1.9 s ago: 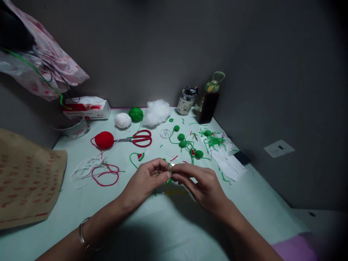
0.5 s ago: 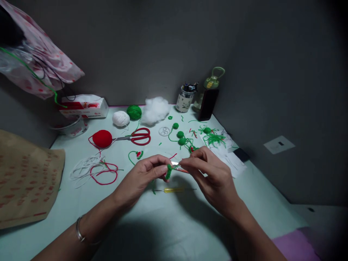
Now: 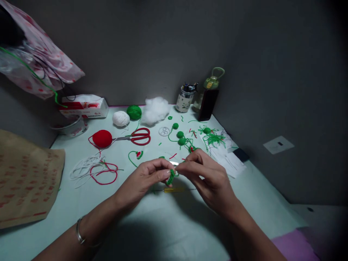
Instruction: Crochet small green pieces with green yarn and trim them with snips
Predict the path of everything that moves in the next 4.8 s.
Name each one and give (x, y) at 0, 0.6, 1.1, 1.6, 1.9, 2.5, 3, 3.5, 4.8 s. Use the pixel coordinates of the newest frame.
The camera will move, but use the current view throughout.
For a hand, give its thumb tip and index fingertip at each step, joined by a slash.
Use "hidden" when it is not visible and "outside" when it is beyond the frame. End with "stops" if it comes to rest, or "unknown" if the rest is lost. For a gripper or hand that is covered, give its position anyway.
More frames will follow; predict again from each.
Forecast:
small green crocheted piece: (171, 176) (169, 175) (170, 173) (169, 173) (171, 177) (166, 167) (169, 172) (172, 175) (165, 166)
left hand: (173, 170)/(175, 173) (174, 172)/(170, 172) (172, 167)/(173, 169) (172, 167)/(175, 170) (173, 168)/(171, 170) (166, 169)/(170, 167) (163, 170)/(173, 167) (173, 175)/(179, 178) (167, 167)/(170, 166)
right hand: (183, 168)/(175, 170) (184, 172)/(175, 174) (191, 166)/(187, 166) (187, 167)/(179, 167) (181, 171)/(175, 171) (174, 168)/(172, 170) (173, 167)/(169, 171) (200, 148)/(199, 158) (181, 171)/(174, 174)

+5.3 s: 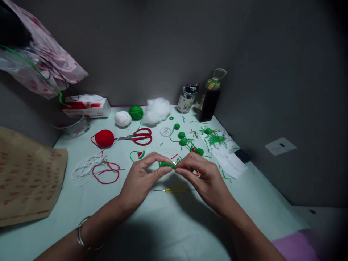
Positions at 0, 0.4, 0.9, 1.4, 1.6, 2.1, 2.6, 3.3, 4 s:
small green crocheted piece: (166, 165) (166, 167) (176, 181) (175, 180) (175, 181) (162, 162) (160, 158) (161, 159) (162, 166)
orange thread snips: (179, 165) (179, 165) (179, 165) (179, 165) (179, 165) (177, 163) (179, 161) (169, 161) (182, 165)
left hand: (171, 166)/(173, 165) (171, 169)/(172, 170) (185, 189)/(184, 192) (180, 185)/(176, 185) (179, 187)/(174, 187) (165, 160)/(164, 159) (165, 158)/(165, 154) (167, 161)/(168, 154) (154, 148)/(154, 143)
right hand: (177, 169)/(175, 173) (175, 167)/(171, 171) (182, 160)/(186, 168) (198, 143)/(196, 144) (198, 142)/(198, 144) (182, 157)/(178, 155) (188, 163)/(189, 170) (174, 161)/(172, 167) (182, 168)/(185, 174)

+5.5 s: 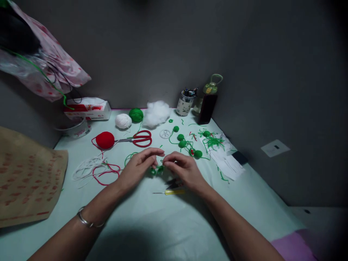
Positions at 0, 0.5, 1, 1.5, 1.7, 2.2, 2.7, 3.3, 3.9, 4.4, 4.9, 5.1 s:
small green crocheted piece: (156, 172) (158, 186) (160, 185) (161, 183) (159, 178) stops
green crocheted piece with red trim: (192, 152) (192, 152) (193, 152) (193, 152) (192, 151) (175, 166) (171, 166) (170, 166) (167, 166) (168, 168) (171, 172) (169, 170)
left hand: (158, 156)/(163, 153) (174, 169)/(178, 178) (171, 168)/(173, 171) (165, 182)/(167, 179) (155, 180)/(159, 182) (167, 169)/(174, 162) (170, 168)/(169, 166) (170, 166)/(167, 162) (171, 167)/(173, 166) (173, 168)/(176, 171) (176, 171)/(178, 175) (175, 170)/(176, 171)
right hand: (165, 163)/(163, 164) (178, 154)/(178, 157) (199, 142)/(198, 142) (193, 153)/(192, 154) (194, 153)/(192, 157) (177, 164)/(177, 170) (178, 163)/(174, 162) (173, 167)/(172, 167) (186, 160)/(182, 161) (189, 161)/(182, 161) (185, 166)/(177, 169) (181, 165)/(176, 164)

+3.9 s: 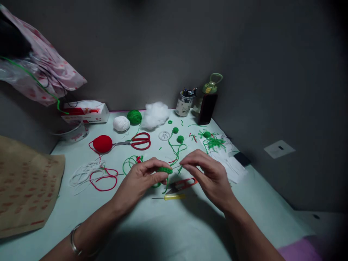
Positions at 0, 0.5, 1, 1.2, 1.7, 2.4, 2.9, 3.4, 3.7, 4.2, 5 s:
green crocheted piece with red trim: (165, 170) (166, 173) (169, 178) (168, 176) (165, 171) (159, 163) (160, 163) (162, 170) (167, 172) (165, 172) (170, 178)
left hand: (169, 173)/(171, 172) (171, 174)/(174, 176) (174, 178)/(176, 182) (173, 177)/(174, 178) (171, 172)/(171, 174) (162, 163)/(162, 163) (163, 164)/(160, 160) (167, 171)/(160, 166) (169, 174)/(163, 171) (170, 175)/(165, 170) (169, 177)/(175, 178)
right hand: (185, 165)/(180, 167) (188, 165)/(180, 166) (184, 172)/(176, 176) (180, 170)/(174, 170) (175, 179)/(167, 176) (203, 184)/(202, 190) (195, 173)/(188, 166) (182, 177)/(167, 170) (177, 173)/(172, 170) (176, 177)/(168, 173) (173, 173)/(176, 174)

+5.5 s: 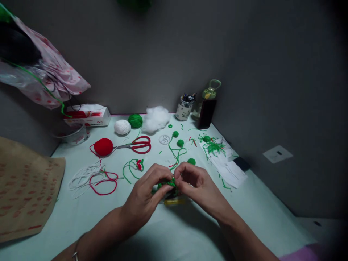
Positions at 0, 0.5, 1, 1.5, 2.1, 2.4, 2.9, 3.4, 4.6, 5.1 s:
green crocheted piece with red trim: (170, 183) (172, 178) (170, 177) (170, 178) (171, 183) (171, 181) (166, 176) (170, 182) (164, 186) (170, 185)
metal yarn needle: hidden hidden hidden hidden (179, 178) (179, 179) (178, 181) (177, 183) hidden (215, 155)
left hand: (169, 183)/(175, 183) (170, 182)/(173, 184) (171, 178)/(174, 175) (170, 177)/(174, 180) (173, 180)/(177, 186) (173, 180)/(174, 182) (171, 175)/(167, 179) (175, 183)/(174, 185) (176, 190)/(171, 188) (176, 184)/(174, 188)
right hand: (173, 181)/(176, 182) (173, 181)/(175, 178) (190, 165)/(183, 156) (188, 168)/(183, 170) (183, 173)/(179, 177) (179, 175)/(177, 180) (171, 184)/(170, 179) (180, 172)/(177, 175) (197, 158)/(196, 166) (209, 154)/(207, 151)

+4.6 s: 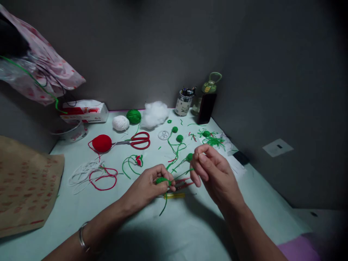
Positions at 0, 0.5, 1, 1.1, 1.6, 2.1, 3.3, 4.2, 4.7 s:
green crocheted piece with red trim: (163, 181) (168, 180) (165, 175) (165, 175) (164, 180) (166, 186) (166, 184) (160, 238) (146, 222)
left hand: (175, 184)/(170, 183) (174, 179)/(173, 183) (169, 169)/(167, 174) (169, 169)/(167, 175) (171, 171)/(166, 178) (174, 178)/(170, 184) (174, 174)/(170, 181) (165, 248)/(164, 236) (153, 229)/(154, 225)
right hand: (195, 153)/(195, 160) (208, 148)/(206, 145) (179, 170)/(170, 167) (175, 172)/(171, 171) (175, 174)/(170, 174) (174, 179)/(175, 183) (177, 176)/(178, 185) (167, 237)/(169, 247) (151, 217)/(150, 225)

